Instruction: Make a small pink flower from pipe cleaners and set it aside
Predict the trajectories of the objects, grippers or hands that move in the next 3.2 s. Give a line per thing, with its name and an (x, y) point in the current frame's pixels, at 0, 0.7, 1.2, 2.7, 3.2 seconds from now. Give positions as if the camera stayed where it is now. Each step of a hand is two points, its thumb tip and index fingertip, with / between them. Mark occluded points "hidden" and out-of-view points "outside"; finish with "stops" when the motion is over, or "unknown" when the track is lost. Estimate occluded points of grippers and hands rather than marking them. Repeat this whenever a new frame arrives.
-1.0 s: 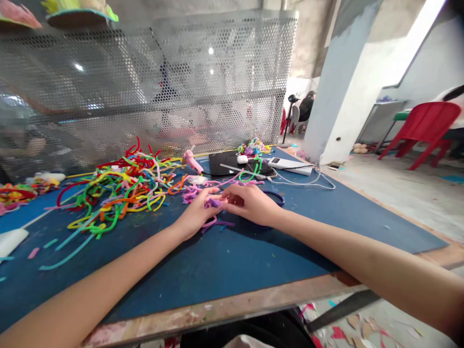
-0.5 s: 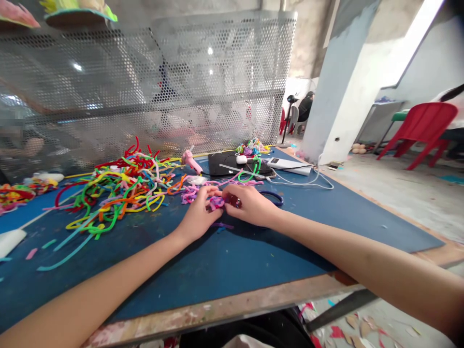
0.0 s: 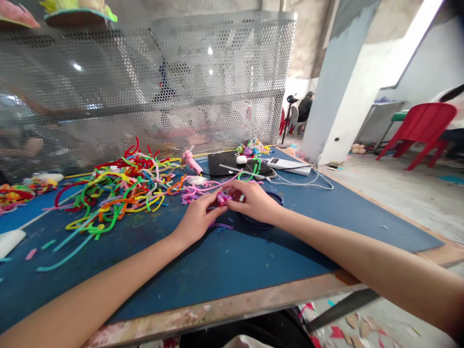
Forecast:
left hand: (228, 207)/(228, 192) (221, 208)/(233, 197) (232, 217)/(229, 186) (220, 205)/(226, 193) (217, 210)/(227, 196)
right hand: (227, 202)/(221, 193) (234, 206)/(230, 209) (236, 199)/(226, 199) (224, 202)/(228, 198) (221, 212)/(229, 212)

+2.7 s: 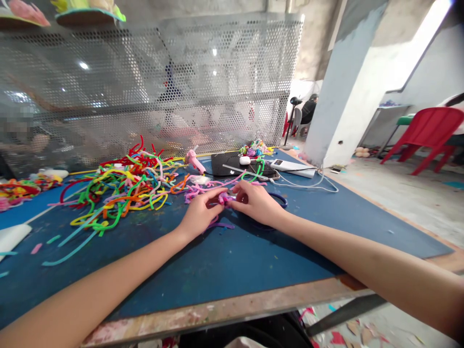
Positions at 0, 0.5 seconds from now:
right hand: (228, 202)/(232, 198) (225, 211)/(233, 212)

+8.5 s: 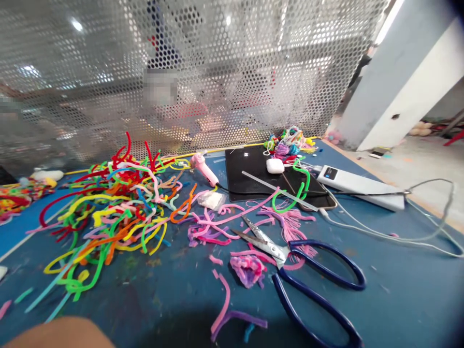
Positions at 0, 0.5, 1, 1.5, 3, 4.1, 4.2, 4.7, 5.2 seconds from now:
pink and purple pipe cleaner flower: (247, 269) (247, 269) (226, 228) (231, 216) (237, 213) (230, 218) (231, 213) (239, 220) (240, 218)

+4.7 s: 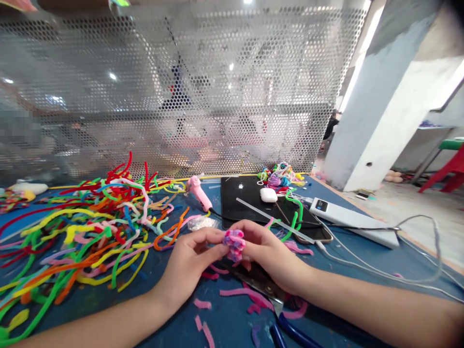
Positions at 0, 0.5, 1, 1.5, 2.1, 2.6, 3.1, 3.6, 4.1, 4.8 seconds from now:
pink and purple pipe cleaner flower: (233, 245) (235, 242) (233, 248) (232, 257) (232, 251) (227, 231) (224, 235) (217, 234) (224, 249) (231, 239)
left hand: (231, 246)/(234, 245) (230, 244)/(229, 239) (231, 241)/(227, 246) (234, 248)/(220, 258) (241, 274)/(238, 228) (223, 234)/(227, 217) (227, 238)/(228, 223) (222, 228)/(219, 233) (234, 254)/(230, 241) (233, 244)/(231, 233)
right hand: (227, 243)/(229, 241) (229, 248)/(231, 244) (230, 252)/(232, 251) (229, 262)/(233, 259) (229, 254)/(231, 256) (233, 225)/(240, 243) (229, 235)/(236, 244) (229, 233)/(238, 248) (223, 249)/(235, 248) (224, 249)/(232, 243)

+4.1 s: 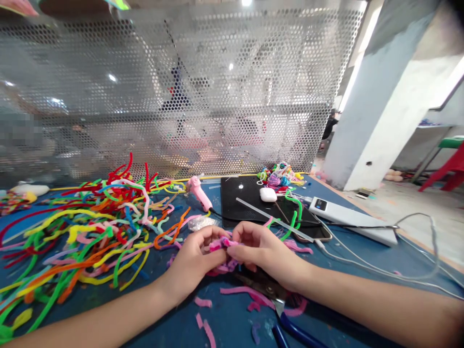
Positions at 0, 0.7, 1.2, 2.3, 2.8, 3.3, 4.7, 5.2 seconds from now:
pink and purple pipe cleaner flower: (224, 247) (231, 238) (233, 242) (232, 258) (233, 258) (232, 236) (230, 233) (230, 244)
left hand: (233, 253)/(230, 240) (232, 243)/(231, 232) (239, 256)/(235, 228) (240, 266)/(249, 243) (244, 278)/(250, 249) (230, 245)/(233, 253) (231, 245)/(222, 221) (234, 258)/(233, 233)
right hand: (223, 248)/(235, 246) (223, 248)/(232, 242) (228, 240)/(234, 243) (227, 260)/(255, 282) (228, 262)/(252, 281) (227, 247)/(235, 256) (234, 224)/(234, 247) (224, 245)/(236, 269)

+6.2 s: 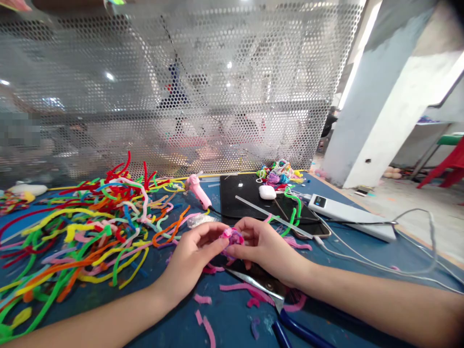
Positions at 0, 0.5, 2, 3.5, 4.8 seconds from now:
pink and purple pipe cleaner flower: (232, 241) (226, 235) (226, 230) (230, 247) (228, 232)
left hand: (231, 236)/(232, 232) (221, 226)/(226, 224) (221, 229)/(224, 231) (229, 240)/(231, 241) (223, 236)/(225, 235)
right hand: (222, 253)/(234, 240) (225, 238)/(231, 236) (233, 228)/(237, 245) (229, 239)/(235, 240) (236, 226)/(239, 226)

